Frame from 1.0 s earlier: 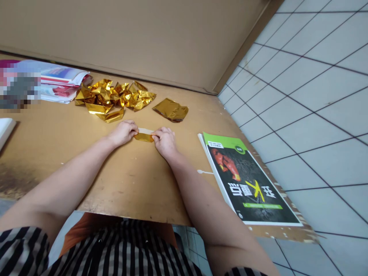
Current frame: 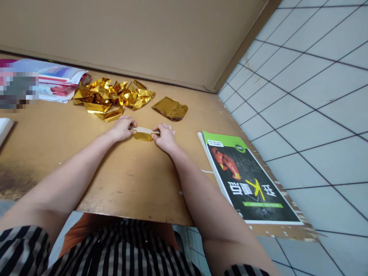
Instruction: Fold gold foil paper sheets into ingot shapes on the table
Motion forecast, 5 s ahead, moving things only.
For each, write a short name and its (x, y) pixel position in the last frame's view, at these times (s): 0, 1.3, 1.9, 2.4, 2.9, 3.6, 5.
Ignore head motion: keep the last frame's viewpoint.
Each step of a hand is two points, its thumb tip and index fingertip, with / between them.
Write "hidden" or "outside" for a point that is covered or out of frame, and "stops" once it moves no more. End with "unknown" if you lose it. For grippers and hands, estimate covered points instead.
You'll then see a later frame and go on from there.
left hand: (134, 131)/(136, 128) (133, 132)/(135, 135) (151, 150)/(150, 135) (149, 149)/(150, 135) (137, 144)/(141, 140) (138, 140)/(142, 140) (139, 138)/(143, 140)

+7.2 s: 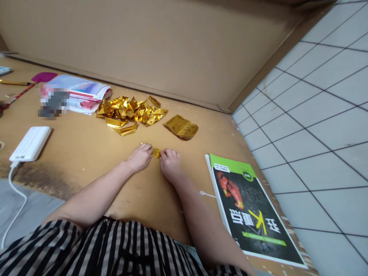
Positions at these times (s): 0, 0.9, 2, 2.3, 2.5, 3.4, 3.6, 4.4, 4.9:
left hand: (150, 154)/(152, 154) (149, 154)/(151, 154) (157, 161)/(160, 155) (154, 158)/(158, 154) (149, 150)/(149, 152) (143, 149)/(143, 147) (142, 151)/(145, 149) (140, 151)/(144, 154) (152, 162)/(155, 156)
right hand: (160, 156)/(158, 154) (150, 162)/(151, 150) (158, 161)/(155, 148) (157, 161)/(154, 151) (160, 157)/(157, 151) (162, 156)/(163, 155) (163, 157)/(160, 155) (165, 158)/(161, 161) (163, 161)/(161, 163)

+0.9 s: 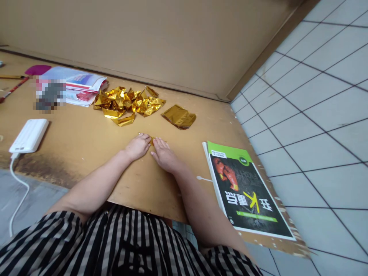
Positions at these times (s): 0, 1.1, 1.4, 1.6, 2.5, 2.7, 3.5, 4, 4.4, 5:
left hand: (149, 143)/(150, 143) (157, 150)/(160, 144) (154, 147)/(157, 144) (148, 140)/(148, 142) (142, 139)/(142, 137) (142, 141)/(144, 139) (139, 140)/(144, 144) (152, 151)/(155, 145) (150, 152)/(154, 148) (146, 153)/(149, 144)
right hand: (149, 151)/(150, 140) (158, 150)/(154, 138) (156, 150)/(153, 140) (159, 146)/(156, 141) (162, 145)/(162, 144) (162, 146)/(159, 144) (164, 147)/(161, 150) (162, 149)/(160, 152) (144, 151)/(147, 138) (147, 157)/(153, 142)

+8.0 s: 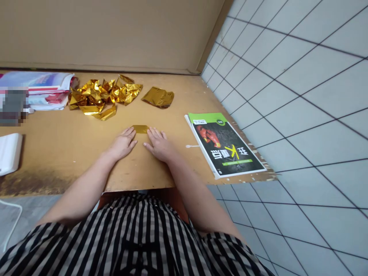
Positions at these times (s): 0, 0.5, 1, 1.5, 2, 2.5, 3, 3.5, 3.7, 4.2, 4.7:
folded gold foil paper: (140, 129) (142, 130) (145, 129) (143, 129) (144, 130) (145, 129) (143, 129) (148, 120) stops
left hand: (136, 141)/(136, 132) (136, 144)/(134, 133) (132, 145)/(135, 133) (140, 143)/(139, 132) (140, 145)/(139, 133) (136, 145)/(135, 131) (142, 145)/(139, 132) (148, 131)/(145, 121) (147, 131)/(146, 121) (145, 132)/(142, 122) (150, 130)/(147, 121)
right hand: (143, 142)/(145, 130) (146, 142)/(148, 131) (127, 142)/(130, 130) (146, 145)/(149, 132) (146, 145)/(149, 133) (127, 137)/(131, 127) (146, 138)/(149, 128) (147, 128)/(150, 120) (141, 126)/(145, 118) (147, 129)/(150, 120) (149, 130)/(152, 121)

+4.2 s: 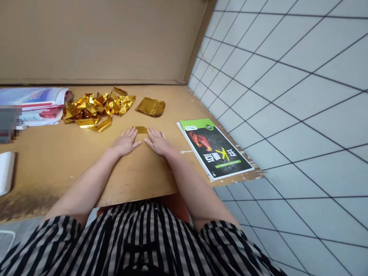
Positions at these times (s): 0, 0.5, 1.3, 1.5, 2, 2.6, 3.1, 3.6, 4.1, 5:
left hand: (140, 141)/(137, 131) (145, 139)/(141, 130) (142, 138)/(142, 129) (138, 139)/(135, 130) (144, 137)/(140, 127) (139, 137)/(137, 127) (140, 137)/(137, 128) (136, 134)/(138, 129) (135, 131)/(139, 130) (135, 129)/(138, 128)
right hand: (142, 138)/(144, 129) (144, 139)/(146, 130) (138, 135)/(140, 128) (140, 136)/(141, 128) (141, 137)/(141, 129) (134, 132)/(136, 126) (139, 135)/(139, 128) (149, 134)/(143, 132) (150, 131)/(145, 130) (149, 130)/(146, 130)

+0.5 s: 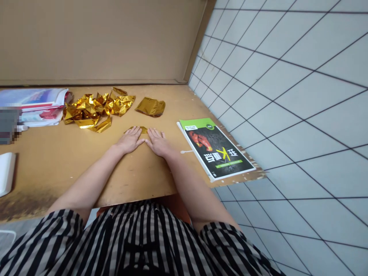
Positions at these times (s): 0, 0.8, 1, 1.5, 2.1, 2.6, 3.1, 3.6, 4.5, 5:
left hand: (144, 139)/(141, 129) (142, 138)/(141, 129) (138, 139)/(135, 130) (144, 136)/(139, 127) (139, 137)/(137, 127) (139, 137)/(137, 128) (136, 134)/(138, 129) (135, 131)/(138, 130) (135, 129)/(137, 128) (133, 127)/(135, 126)
right hand: (143, 138)/(146, 130) (137, 135)/(140, 128) (139, 136)/(141, 128) (140, 137)/(141, 129) (133, 132)/(135, 126) (138, 135)/(138, 128) (148, 134)/(143, 132) (149, 130)/(144, 130) (148, 130)/(145, 130) (151, 128)/(149, 128)

